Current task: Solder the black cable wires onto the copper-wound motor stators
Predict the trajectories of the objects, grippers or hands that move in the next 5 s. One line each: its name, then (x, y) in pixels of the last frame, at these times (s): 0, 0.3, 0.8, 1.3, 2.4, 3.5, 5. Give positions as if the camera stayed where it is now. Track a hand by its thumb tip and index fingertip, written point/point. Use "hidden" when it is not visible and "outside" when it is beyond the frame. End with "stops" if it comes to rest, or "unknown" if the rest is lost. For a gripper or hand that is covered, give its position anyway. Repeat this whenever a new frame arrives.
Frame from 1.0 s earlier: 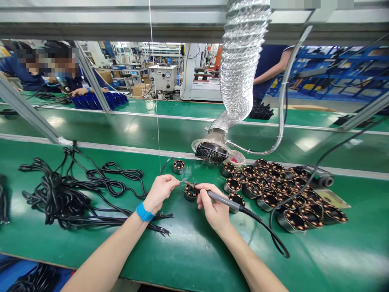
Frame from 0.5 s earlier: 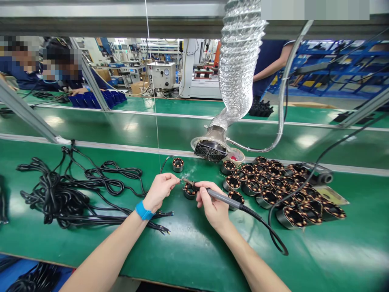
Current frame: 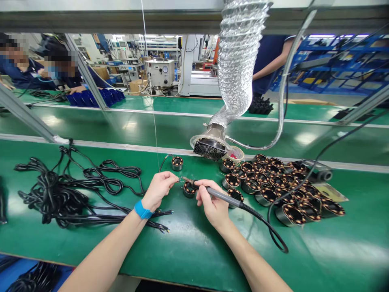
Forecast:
grey soldering iron: (219, 195) (217, 195) (218, 196) (218, 197) (193, 185) (193, 187) (223, 196)
right hand: (201, 186)/(195, 184) (199, 186)/(193, 185) (201, 187)/(195, 186) (201, 187)/(195, 186) (188, 181)/(180, 171) (187, 183)/(181, 174) (208, 186)/(199, 186)

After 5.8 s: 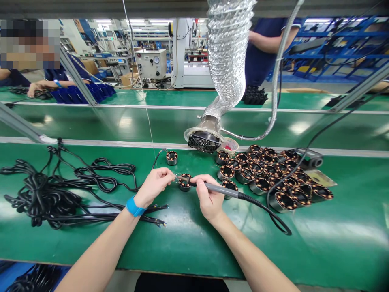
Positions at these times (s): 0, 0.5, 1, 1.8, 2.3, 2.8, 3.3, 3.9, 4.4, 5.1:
grey soldering iron: (214, 187) (217, 186) (203, 185) (185, 183) (183, 183) (187, 187) (188, 189) (217, 200) (212, 197) (218, 195)
copper-wound motor stator: (185, 182) (185, 182) (185, 182) (176, 180) (175, 181) (177, 182) (179, 182) (186, 182) stops
thin silver solder wire: (148, 115) (148, 116) (150, 115) (150, 128) (150, 124) (151, 117) stops

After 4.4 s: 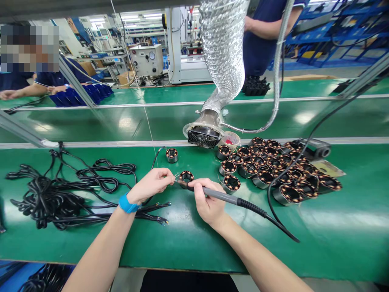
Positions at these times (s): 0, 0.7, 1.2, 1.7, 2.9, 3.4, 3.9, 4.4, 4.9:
grey soldering iron: (213, 193) (219, 191) (218, 192) (192, 184) (193, 178) (193, 178) (192, 180) (189, 183) (195, 184)
thin silver solder wire: (146, 116) (146, 117) (146, 117) (144, 114) (138, 108) (140, 109) (143, 109) (147, 110) (139, 112)
left hand: (177, 179)/(173, 184) (177, 179)/(173, 185) (177, 179)/(173, 186) (178, 174)/(171, 184) (178, 176)/(172, 180) (179, 172)/(177, 180) (180, 173)/(179, 180) (182, 175)/(179, 184) (176, 161)/(172, 170)
right hand: (196, 183)/(188, 186) (201, 181)/(194, 184) (201, 182)/(193, 185) (181, 183)/(182, 166) (186, 182)/(183, 165) (184, 181)/(182, 165) (184, 180)/(180, 166) (186, 181)/(177, 173) (189, 179)/(185, 169)

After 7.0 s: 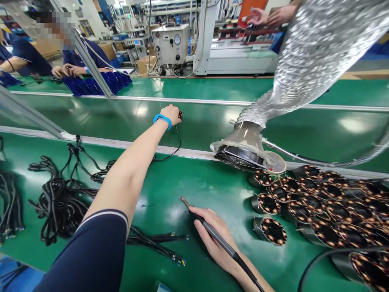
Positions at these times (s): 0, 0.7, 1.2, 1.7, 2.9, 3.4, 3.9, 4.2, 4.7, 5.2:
grey soldering iron: (213, 232) (225, 233) (335, 248) (320, 224) (287, 269) (291, 268) (289, 266) (289, 262) (288, 264) (291, 265)
coiled black cable: (106, 171) (127, 169) (110, 171) hidden hidden hidden hidden hidden hidden hidden
coiled black cable: hidden hidden hidden hidden (92, 190) (88, 186) (100, 180) (109, 156) (104, 171) (106, 172)
left hand: (182, 122)/(176, 116) (128, 173)/(129, 160) unknown
right hand: (197, 222)/(189, 211) (208, 217)/(201, 207) (324, 220)/(310, 200) (308, 204)/(298, 188) (267, 251)/(268, 224) (267, 247)/(274, 226) (267, 240)/(273, 225) (268, 240)/(272, 224) (272, 244)/(271, 228) (275, 247)/(273, 230)

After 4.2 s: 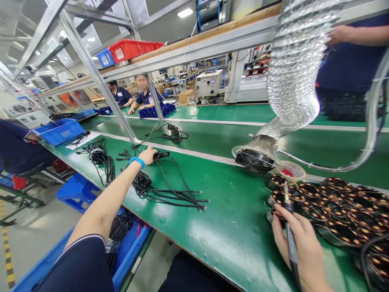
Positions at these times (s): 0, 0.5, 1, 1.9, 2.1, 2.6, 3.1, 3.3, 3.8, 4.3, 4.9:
grey soldering iron: (290, 233) (289, 233) (290, 234) (276, 230) (254, 216) (244, 202) (244, 200) (244, 200) (247, 199) (246, 199) (251, 199)
copper-wound motor stator: (277, 217) (279, 220) (280, 220) (266, 217) (245, 208) (233, 194) (232, 193) (232, 193) (234, 193) (233, 192) (238, 192)
coiled black cable: (158, 156) (157, 162) (159, 162) (166, 170) stops
left hand: (154, 158)/(156, 153) (164, 188)/(165, 191) (186, 183)/(183, 180) (214, 205)/(210, 204) (218, 193)/(218, 193) (223, 175)/(225, 176) (227, 182)/(226, 185) (227, 183)/(225, 187) (229, 184)/(224, 190) (229, 190)/(226, 197) (224, 199)/(218, 204)
right hand: (274, 217)/(276, 204) (277, 220)/(275, 206) (279, 221)/(276, 207) (267, 221)/(264, 207) (247, 210)/(239, 200) (232, 199)/(231, 186) (232, 198)/(232, 186) (233, 198)/(233, 186) (234, 198)/(233, 187) (233, 197)/(233, 186) (238, 195)/(238, 184)

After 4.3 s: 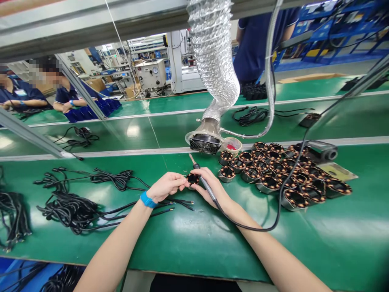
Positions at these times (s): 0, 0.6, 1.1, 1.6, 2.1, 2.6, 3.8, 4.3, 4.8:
grey soldering iron: (205, 182) (208, 180) (209, 182) (207, 181) (200, 180) (201, 184) (198, 187) (218, 187) (213, 186)
thin silver solder wire: (154, 130) (154, 130) (154, 130) (154, 130) (174, 118) (152, 129) (148, 121) stops
left hand: (188, 179)/(188, 187) (185, 191)/(182, 198) (191, 194)/(188, 195) (185, 180)/(184, 180) (182, 180)/(185, 179) (183, 178)/(184, 180) (183, 173)/(181, 177) (182, 169)/(181, 173) (182, 169)/(181, 173)
right hand: (194, 185)/(191, 173) (197, 181)/(196, 170) (197, 182)/(196, 171) (192, 181)/(191, 169) (188, 177)/(188, 166) (187, 179)/(188, 170) (191, 179)/(185, 172) (202, 177)/(196, 177) (198, 178)/(192, 179)

